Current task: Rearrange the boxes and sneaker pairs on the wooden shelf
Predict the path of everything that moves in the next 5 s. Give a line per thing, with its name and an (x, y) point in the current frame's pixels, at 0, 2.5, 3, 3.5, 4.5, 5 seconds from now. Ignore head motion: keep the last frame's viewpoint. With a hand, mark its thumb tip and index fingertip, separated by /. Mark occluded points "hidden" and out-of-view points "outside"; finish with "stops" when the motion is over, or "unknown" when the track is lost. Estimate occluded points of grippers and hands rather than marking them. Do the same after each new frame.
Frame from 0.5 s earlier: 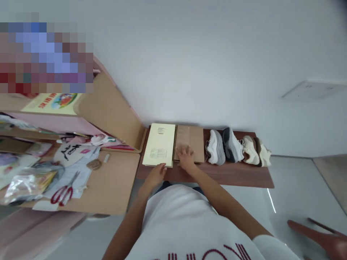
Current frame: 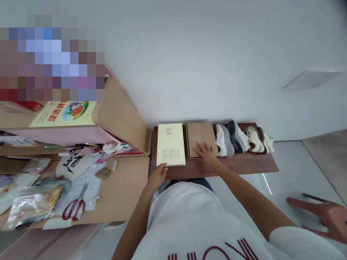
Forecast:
pale yellow shoebox: (171, 144) (170, 144) (171, 144) (171, 144) (165, 140) (167, 142)
left hand: (167, 170)/(168, 165) (163, 152)/(162, 152) unknown
right hand: (201, 158)/(193, 149) (177, 154)/(182, 148) unknown

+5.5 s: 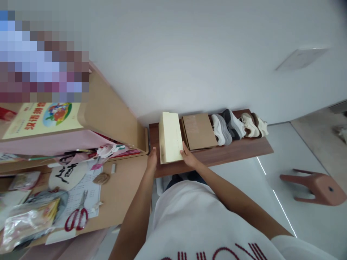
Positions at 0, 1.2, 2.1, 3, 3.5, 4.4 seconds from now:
left hand: (155, 147)/(157, 148) (153, 150)/(149, 148) (155, 150)/(152, 148) (155, 148)/(152, 147) unknown
right hand: (179, 148)/(181, 141) (171, 153)/(174, 145) (172, 152)/(174, 149) (173, 150)/(174, 146) (179, 147)/(181, 140) (206, 137)/(210, 129)

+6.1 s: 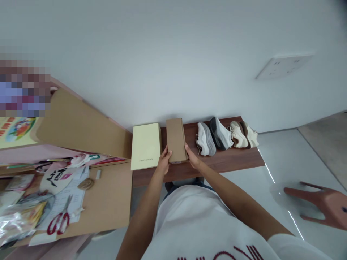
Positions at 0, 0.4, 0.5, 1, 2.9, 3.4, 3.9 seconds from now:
brown cardboard shoebox: (176, 140) (180, 140) (184, 139) (187, 138) (178, 140) stops
left hand: (172, 151)/(169, 145) (169, 150)/(170, 148) (171, 153)/(172, 152) (176, 153)/(176, 153) (171, 153)/(166, 150) (177, 151)/(168, 145) (204, 150)/(199, 142)
right hand: (184, 146)/(182, 142) (186, 146)/(185, 141) (191, 145)/(189, 140) (201, 144)/(201, 138) (189, 146)/(190, 142) (191, 147)/(192, 142) (228, 140)/(227, 137)

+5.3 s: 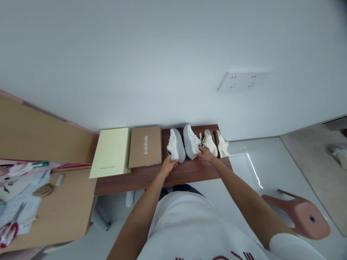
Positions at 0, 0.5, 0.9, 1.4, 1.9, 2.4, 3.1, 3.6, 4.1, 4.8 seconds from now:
small cream sneaker: (222, 144) (222, 144) (222, 144) (222, 144) (222, 144) (222, 144) (221, 144) (219, 144) (222, 142) (216, 139)
left hand: (178, 161)/(174, 155) (178, 161)/(177, 157) (178, 160)/(178, 157) (177, 160)/(176, 158) (176, 161)/(176, 159) (176, 160)/(175, 155) (208, 161)/(206, 151) (208, 158)/(207, 155) (207, 155)/(208, 152) (207, 152)/(209, 151)
right hand: (193, 155)/(195, 152) (194, 157)/(195, 152) (190, 157)/(191, 155) (188, 157)/(189, 156) (187, 158)/(188, 156) (186, 157)/(187, 155) (226, 154)/(226, 150) (226, 157)/(225, 154) (226, 155)/(224, 151) (219, 152)/(217, 148)

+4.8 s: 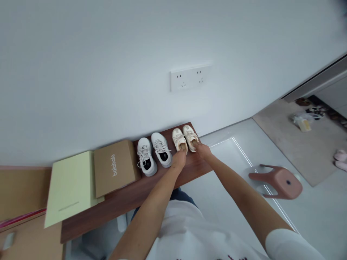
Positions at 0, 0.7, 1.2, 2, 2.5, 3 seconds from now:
brown cardboard shoebox: (115, 168) (115, 168) (115, 168) (115, 168) (115, 168) (90, 187)
left hand: (184, 155)/(186, 153) (188, 151)/(186, 148) (179, 165)/(176, 170) (99, 202)/(103, 198) (106, 187)/(107, 182) (98, 216)/(86, 202)
right hand: (196, 151)/(194, 147) (191, 148)/(192, 145) (187, 156)/(188, 156) (135, 186)/(138, 178) (130, 176)/(133, 174) unknown

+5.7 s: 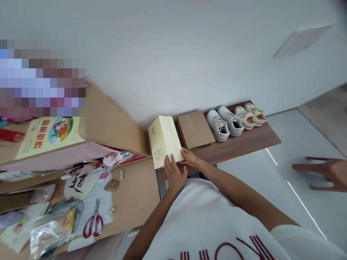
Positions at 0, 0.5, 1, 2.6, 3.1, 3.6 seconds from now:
pale yellow shoebox: (165, 141) (165, 140) (167, 139) (173, 134) stops
small cream sneaker: (255, 114) (255, 114) (255, 114) hidden (262, 115) hidden
left hand: (183, 168)/(172, 155) (160, 159)/(157, 159) (164, 156)/(156, 155) (256, 120)/(253, 120) (255, 126)/(247, 126) (233, 132)/(215, 128)
right hand: (178, 150)/(176, 151) (178, 151)/(178, 150) (223, 136)/(225, 131) unknown

